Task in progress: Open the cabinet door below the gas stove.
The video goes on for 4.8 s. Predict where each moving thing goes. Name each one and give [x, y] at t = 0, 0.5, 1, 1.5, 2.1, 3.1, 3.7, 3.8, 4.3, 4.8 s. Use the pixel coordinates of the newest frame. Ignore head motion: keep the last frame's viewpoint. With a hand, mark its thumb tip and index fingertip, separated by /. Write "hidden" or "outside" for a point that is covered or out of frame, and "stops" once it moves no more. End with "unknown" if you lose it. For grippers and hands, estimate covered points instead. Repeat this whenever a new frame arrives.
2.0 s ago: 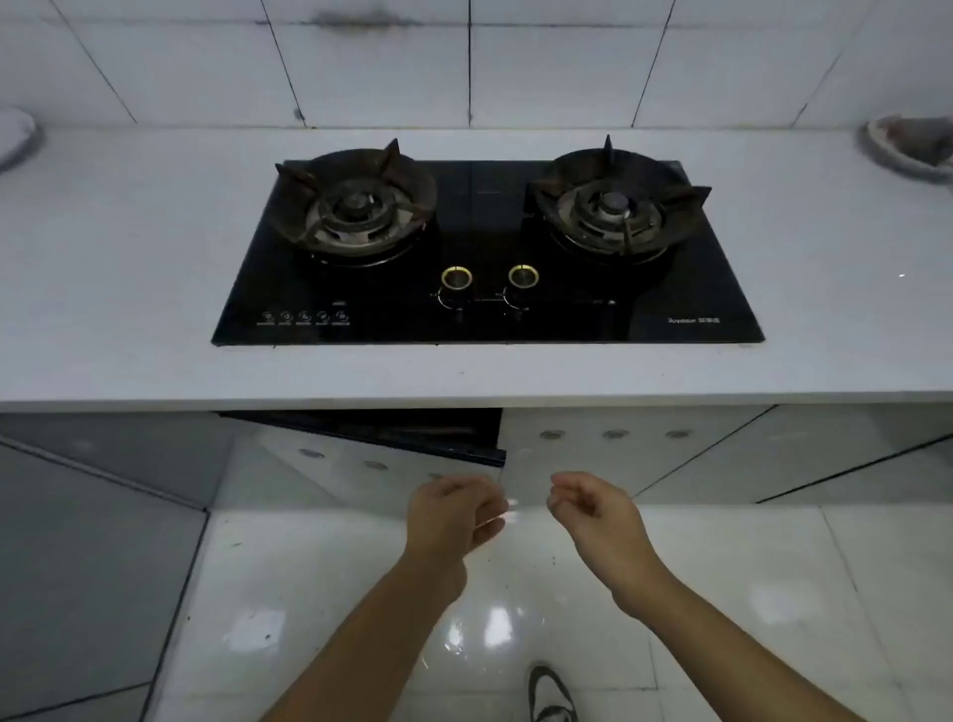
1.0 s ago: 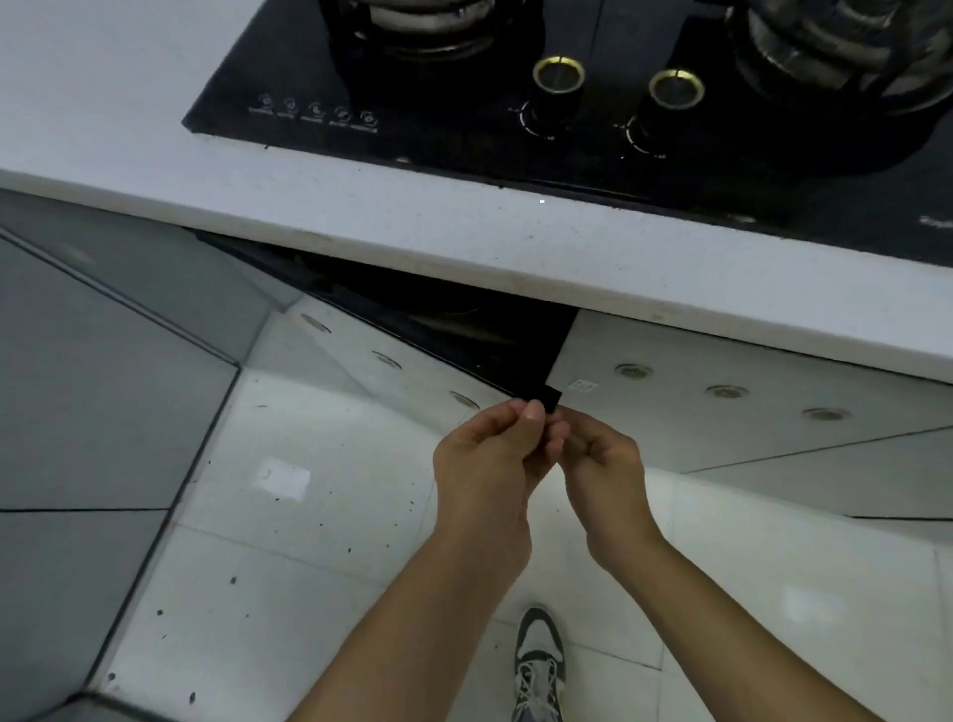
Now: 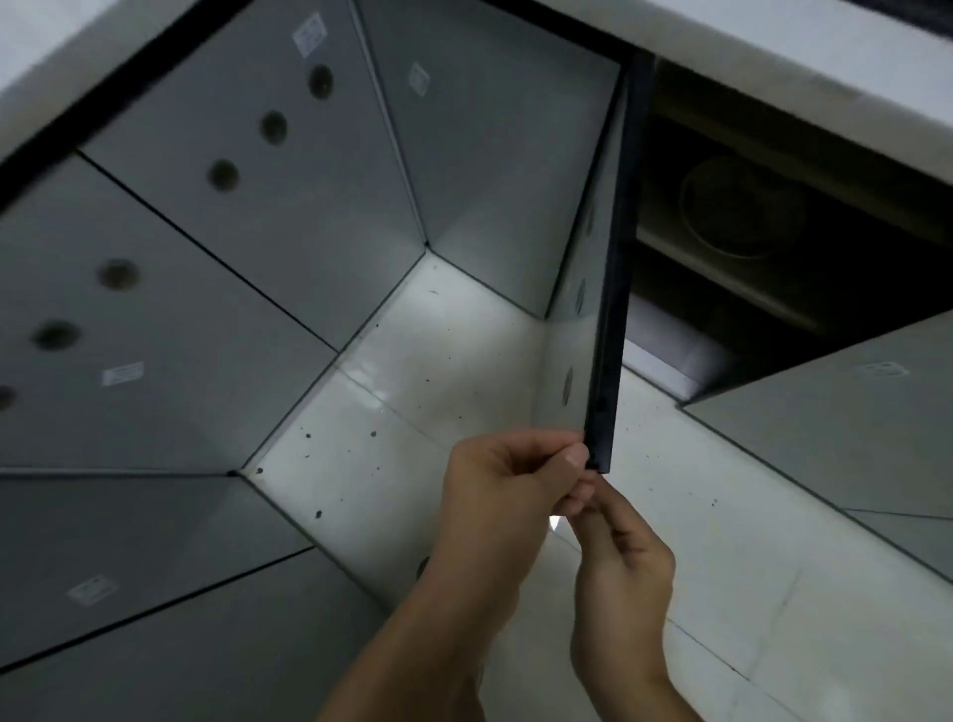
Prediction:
gray cabinet door with black trim and round vents: [585, 298] [570, 244] [564, 256] [508, 284] [449, 301] stops
gray cabinet door with black trim and round vents: [864, 424] [864, 424] [864, 424] [864, 424] [864, 424] outside outside outside outside outside
left hand: [576, 451]/[588, 439] [382, 368]/[394, 354] [375, 361]/[383, 348] [527, 317]/[523, 277] outside outside outside outside outside outside
right hand: [575, 496]/[571, 458] [401, 446]/[418, 395] [399, 443]/[410, 387] [577, 408]/[596, 362] outside outside outside outside outside outside

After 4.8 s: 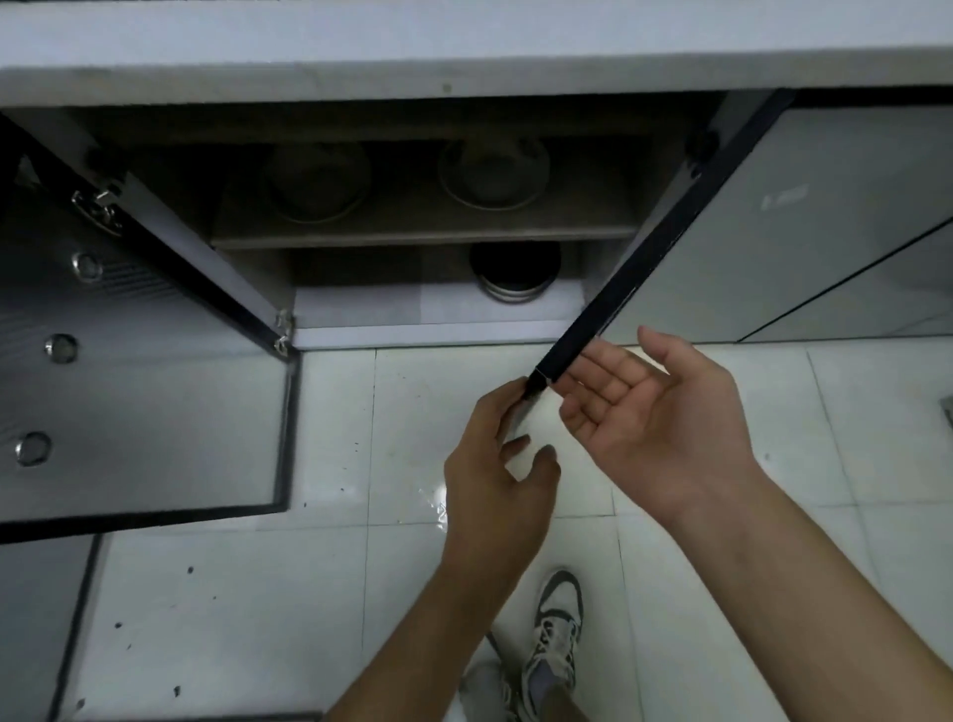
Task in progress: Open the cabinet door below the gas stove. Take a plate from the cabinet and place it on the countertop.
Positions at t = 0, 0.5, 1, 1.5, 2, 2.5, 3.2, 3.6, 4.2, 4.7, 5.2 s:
gray cabinet door with black trim and round vents: [648, 268] [680, 325] [740, 330] [746, 338] stops
left hand: [546, 451]/[534, 380] [748, 564]/[751, 491] outside [928, 554]/[922, 485] [851, 519]/[833, 452] [537, 493]/[496, 419] [378, 381]/[363, 333] [472, 298]/[467, 249] [453, 214]/[445, 187] [433, 166]/[432, 165] [439, 182]/[443, 175]
right hand: [633, 337]/[567, 341] [897, 419]/[794, 437] outside outside outside [673, 452]/[662, 392] [525, 350]/[527, 309] [560, 283]/[560, 247] [538, 210]/[547, 191] [554, 172]/[549, 183] [541, 183]/[539, 184]

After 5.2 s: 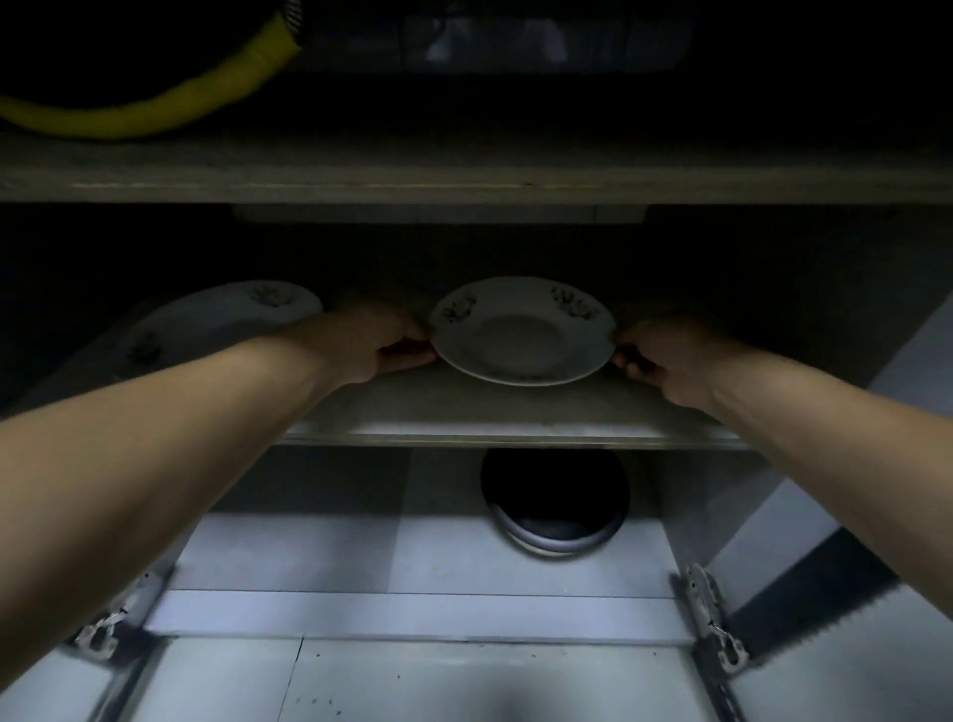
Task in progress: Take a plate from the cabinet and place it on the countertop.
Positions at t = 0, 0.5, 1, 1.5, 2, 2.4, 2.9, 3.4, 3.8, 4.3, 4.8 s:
white plate with floral pattern: [523, 330] [518, 342] [505, 385] [334, 540] hidden hidden hidden hidden hidden hidden hidden
left hand: [428, 335]/[434, 322] [424, 354]/[427, 338] [358, 413]/[358, 405] outside unknown
right hand: [609, 341]/[609, 338] [615, 351]/[612, 352] [654, 398]/[646, 397] [797, 567]/[781, 558] unknown

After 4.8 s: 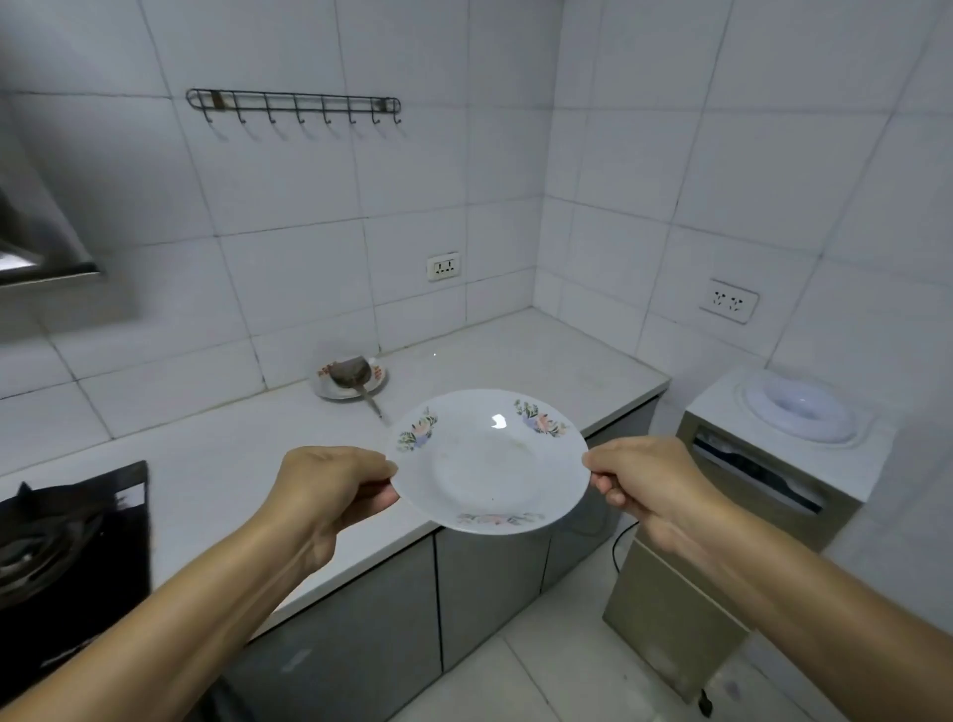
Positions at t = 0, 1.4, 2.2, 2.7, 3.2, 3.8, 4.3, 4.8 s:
white plate with floral pattern: [490, 462] [498, 335] [521, 319] stops
left hand: [391, 471]/[391, 469] [464, 348]/[468, 340] [494, 327]/[494, 323] [492, 325]/[493, 322] [493, 325]/[493, 321] [494, 316]/[493, 317] [494, 301]/[484, 298] [492, 293]/[481, 284]
right hand: [584, 464]/[579, 465] [534, 337]/[532, 334] [549, 321]/[547, 320] [547, 320]/[545, 320] [545, 320]/[545, 320] [548, 314]/[548, 317] [522, 300]/[521, 297] [499, 289]/[496, 280]

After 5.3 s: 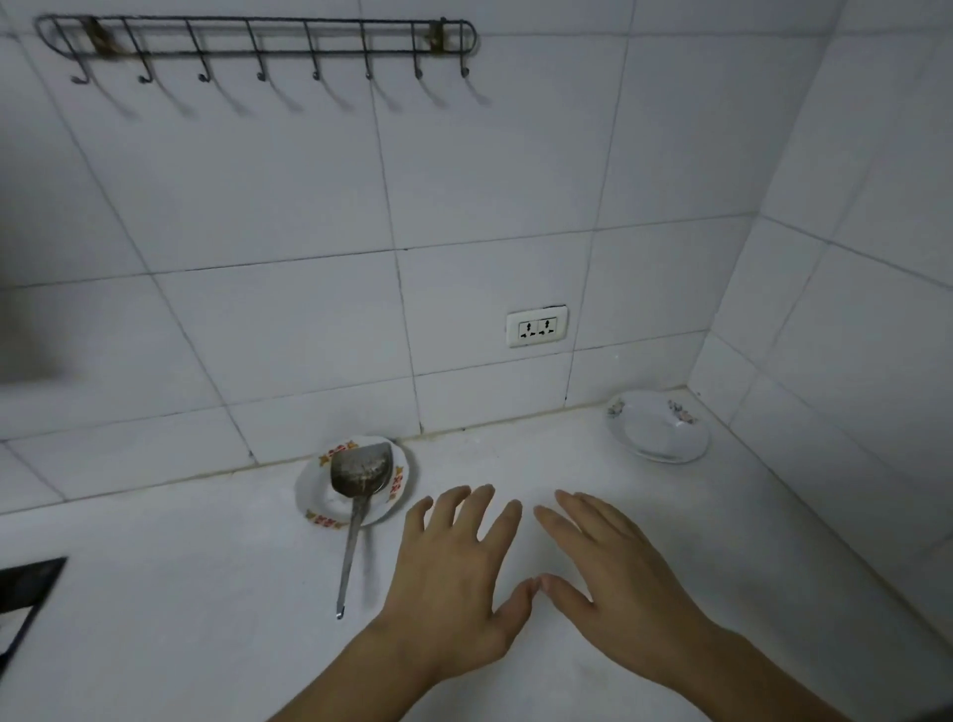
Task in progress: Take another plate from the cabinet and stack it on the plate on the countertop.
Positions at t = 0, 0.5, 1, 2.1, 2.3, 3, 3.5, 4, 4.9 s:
left hand: [534, 583]/[512, 510] outside/[383, 696] outside unknown
right hand: [537, 567]/[532, 496] outside/[433, 644] outside unknown

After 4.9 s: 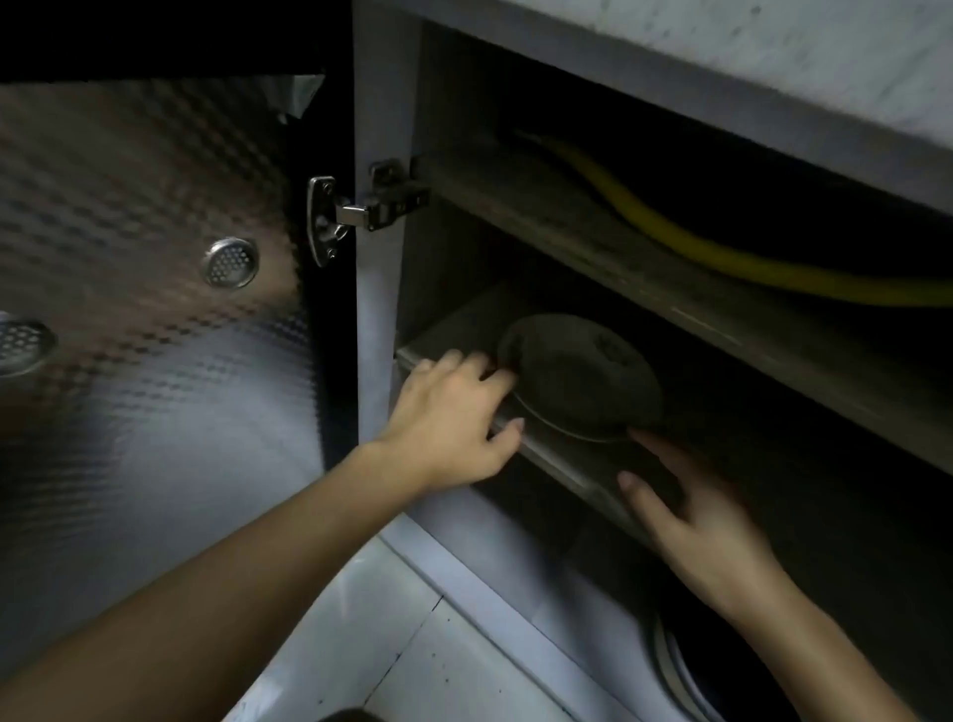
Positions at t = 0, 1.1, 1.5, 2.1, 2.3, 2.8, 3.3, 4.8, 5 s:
white plate with floral pattern: [581, 377] [578, 378] [573, 386] [523, 426] [504, 459] hidden hidden hidden hidden
left hand: [519, 419]/[499, 384] [506, 358]/[501, 340] [485, 371]/[484, 348] [392, 418]/[391, 415] [309, 466]/[314, 459] unknown
right hand: [621, 473]/[622, 424] [651, 415]/[650, 419] [651, 418]/[655, 421] [641, 460]/[639, 454] [674, 488]/[668, 468] unknown

